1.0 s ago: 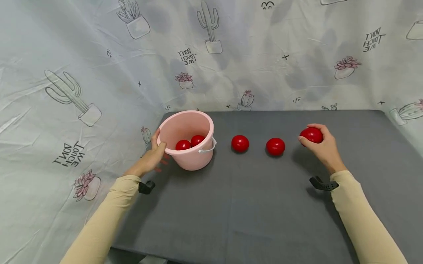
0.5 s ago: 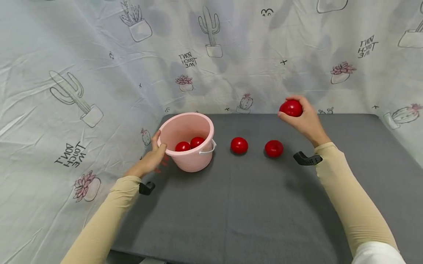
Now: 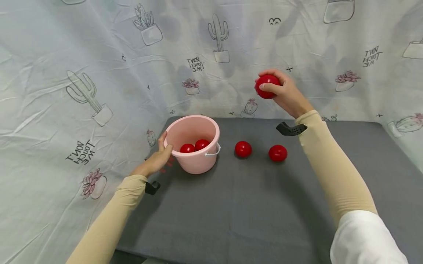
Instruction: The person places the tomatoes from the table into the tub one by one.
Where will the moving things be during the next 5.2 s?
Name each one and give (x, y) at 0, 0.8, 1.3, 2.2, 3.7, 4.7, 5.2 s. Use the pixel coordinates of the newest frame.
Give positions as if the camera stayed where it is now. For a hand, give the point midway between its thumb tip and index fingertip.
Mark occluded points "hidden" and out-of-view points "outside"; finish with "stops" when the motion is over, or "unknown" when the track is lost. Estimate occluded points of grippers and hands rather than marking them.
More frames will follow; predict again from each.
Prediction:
red tomato: (268, 86) (200, 95) (184, 117) (189, 137) hidden (201, 146) (201, 146)
right hand: (259, 79) (188, 92) (171, 116) (180, 142) (177, 141) (192, 98) (232, 109)

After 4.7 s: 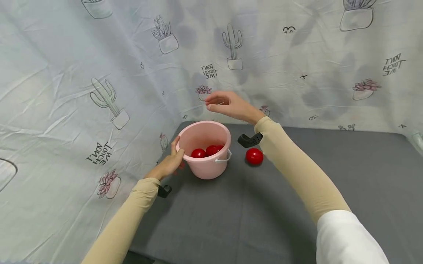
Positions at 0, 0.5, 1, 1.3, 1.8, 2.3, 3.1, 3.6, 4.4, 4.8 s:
red tomato: (290, 162) (290, 162) (290, 162) (290, 162) (290, 162) (290, 162) (290, 161) (292, 160) (294, 154) (297, 142)
right hand: (205, 104) (244, 114) (299, 120) (301, 138) (288, 150) (285, 152) (283, 158) (285, 155) (288, 149) (289, 135)

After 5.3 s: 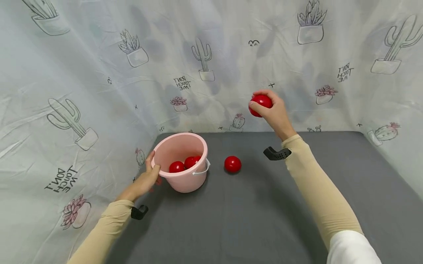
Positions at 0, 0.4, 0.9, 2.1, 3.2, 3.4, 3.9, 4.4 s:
red tomato: (260, 105) (218, 89) (173, 99) (172, 143) (176, 149) (173, 159) stops
right hand: (250, 98) (209, 83) (165, 99) (163, 151) (169, 161) (165, 158) (162, 150) (161, 143)

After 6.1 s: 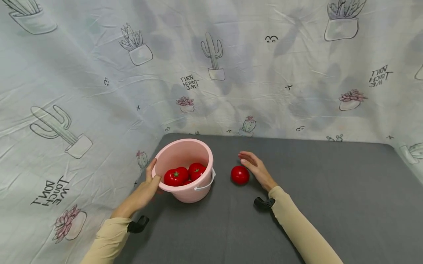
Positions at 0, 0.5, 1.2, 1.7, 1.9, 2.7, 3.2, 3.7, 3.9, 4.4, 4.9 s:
red tomato: (240, 175) (241, 171) (240, 173) (242, 167) (244, 156) (218, 110) (182, 111) (162, 131) (163, 142) (166, 157) hidden
right hand: (240, 157) (231, 168) (229, 175) (233, 166) (234, 154) (213, 103) (185, 102) (163, 128) (160, 141) (163, 160) unknown

